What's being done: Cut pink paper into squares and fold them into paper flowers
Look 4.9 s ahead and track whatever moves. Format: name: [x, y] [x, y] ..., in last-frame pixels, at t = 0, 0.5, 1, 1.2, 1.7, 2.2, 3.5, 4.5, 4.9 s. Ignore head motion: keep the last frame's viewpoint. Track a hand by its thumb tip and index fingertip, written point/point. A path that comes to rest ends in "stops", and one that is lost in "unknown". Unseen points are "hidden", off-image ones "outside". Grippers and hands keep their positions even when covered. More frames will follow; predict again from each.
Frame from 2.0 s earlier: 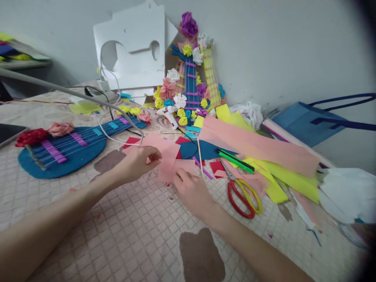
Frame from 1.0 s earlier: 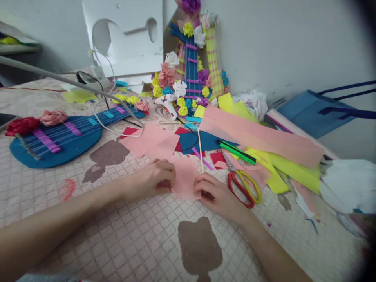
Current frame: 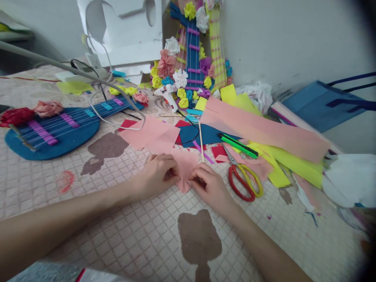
right hand: [194, 181]/[191, 183] [192, 179]/[191, 181] [190, 179]/[191, 182] [190, 178]/[191, 181] [190, 178]/[191, 180] [191, 180]/[189, 181] [186, 188]/[188, 181] [187, 188]/[188, 181] [188, 181]/[188, 181]

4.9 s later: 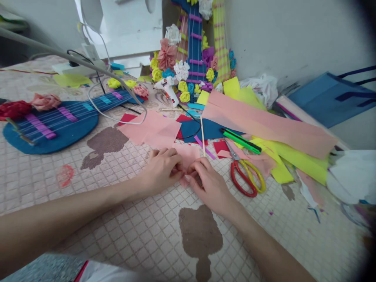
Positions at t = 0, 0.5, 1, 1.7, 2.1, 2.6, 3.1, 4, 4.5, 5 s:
left hand: [179, 172]/[179, 171] [179, 172]/[179, 171] [178, 170]/[179, 169] [177, 167]/[181, 170] [182, 177]/[185, 180] [182, 179]/[185, 178] [178, 177]/[184, 174] stops

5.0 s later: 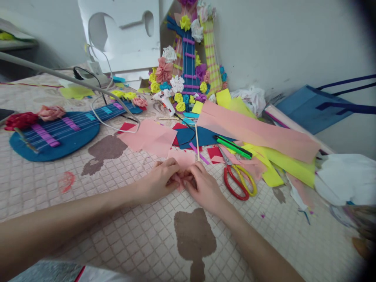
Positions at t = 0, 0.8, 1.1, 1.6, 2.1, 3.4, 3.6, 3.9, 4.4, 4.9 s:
left hand: [175, 182]/[179, 180] [178, 180]/[180, 180] [181, 187]/[181, 179] [179, 183]/[180, 179] [169, 167]/[175, 167] [174, 174]/[178, 173] [175, 174]/[180, 174] stops
right hand: [187, 180]/[184, 177] [185, 183]/[185, 177] [186, 183]/[188, 173] [200, 170]/[201, 168] [202, 170]/[200, 170] [186, 174]/[187, 175] [186, 174]/[187, 174] [187, 175]/[186, 170] [182, 188]/[184, 171] [199, 169]/[195, 167]

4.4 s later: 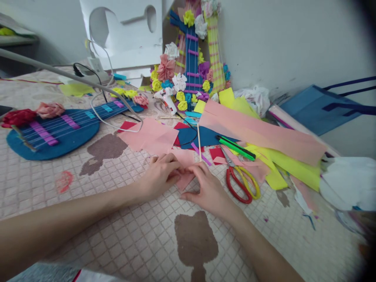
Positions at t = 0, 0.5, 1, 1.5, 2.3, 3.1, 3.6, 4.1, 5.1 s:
left hand: [177, 175]/[182, 174] [176, 175]/[182, 175] [173, 171]/[178, 175] [171, 180]/[180, 179] [171, 178]/[179, 179] [170, 156]/[167, 152] [165, 165]/[164, 160] [163, 157]/[163, 159] [173, 152]/[169, 150]
right hand: [183, 190]/[185, 172] [201, 171]/[196, 168] [199, 170]/[197, 171] [195, 181]/[190, 183] [202, 175]/[196, 175] [196, 179]/[190, 179] [197, 178]/[192, 177] stops

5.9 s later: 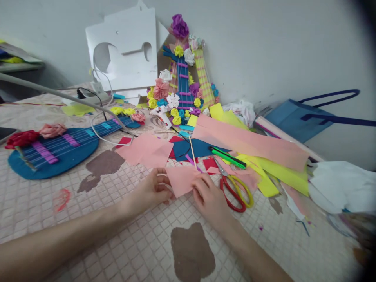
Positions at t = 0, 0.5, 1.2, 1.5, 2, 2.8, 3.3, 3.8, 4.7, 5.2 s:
small pink paper square: [180, 180] [183, 190] [184, 192] [185, 189] [184, 188] stops
left hand: [174, 195]/[172, 173] [169, 186]/[170, 191] [170, 198]/[173, 200] [173, 196]/[173, 198] [175, 194]/[177, 194] [174, 193]/[176, 195] [175, 193]/[177, 195] [178, 194]/[178, 195] [180, 206]/[178, 196] [176, 194]/[177, 193]
right hand: [197, 189]/[189, 189] [195, 195]/[187, 186] [199, 206]/[193, 209] [194, 202]/[193, 205] [190, 196]/[190, 199] [191, 196]/[189, 197] [190, 196]/[189, 198] [190, 197]/[187, 198] [190, 201]/[188, 193] [190, 195]/[188, 196]

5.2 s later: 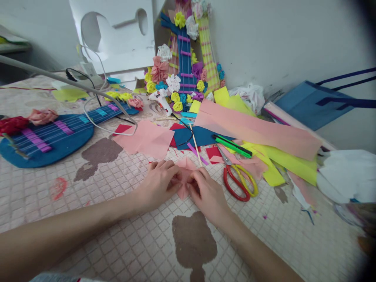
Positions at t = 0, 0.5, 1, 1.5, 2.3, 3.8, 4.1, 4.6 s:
left hand: [177, 183]/[178, 182] [177, 181]/[176, 182] [177, 181]/[176, 182] [177, 180]/[176, 182] [177, 180]/[177, 182] [172, 179]/[175, 181] [176, 180]/[180, 185] [185, 192]/[186, 193]
right hand: [192, 184]/[189, 185] [191, 184]/[190, 185] [190, 184]/[190, 185] [190, 183]/[190, 184] [191, 184]/[190, 184] [183, 192]/[189, 185] [182, 192]/[188, 185] [196, 187]/[196, 182]

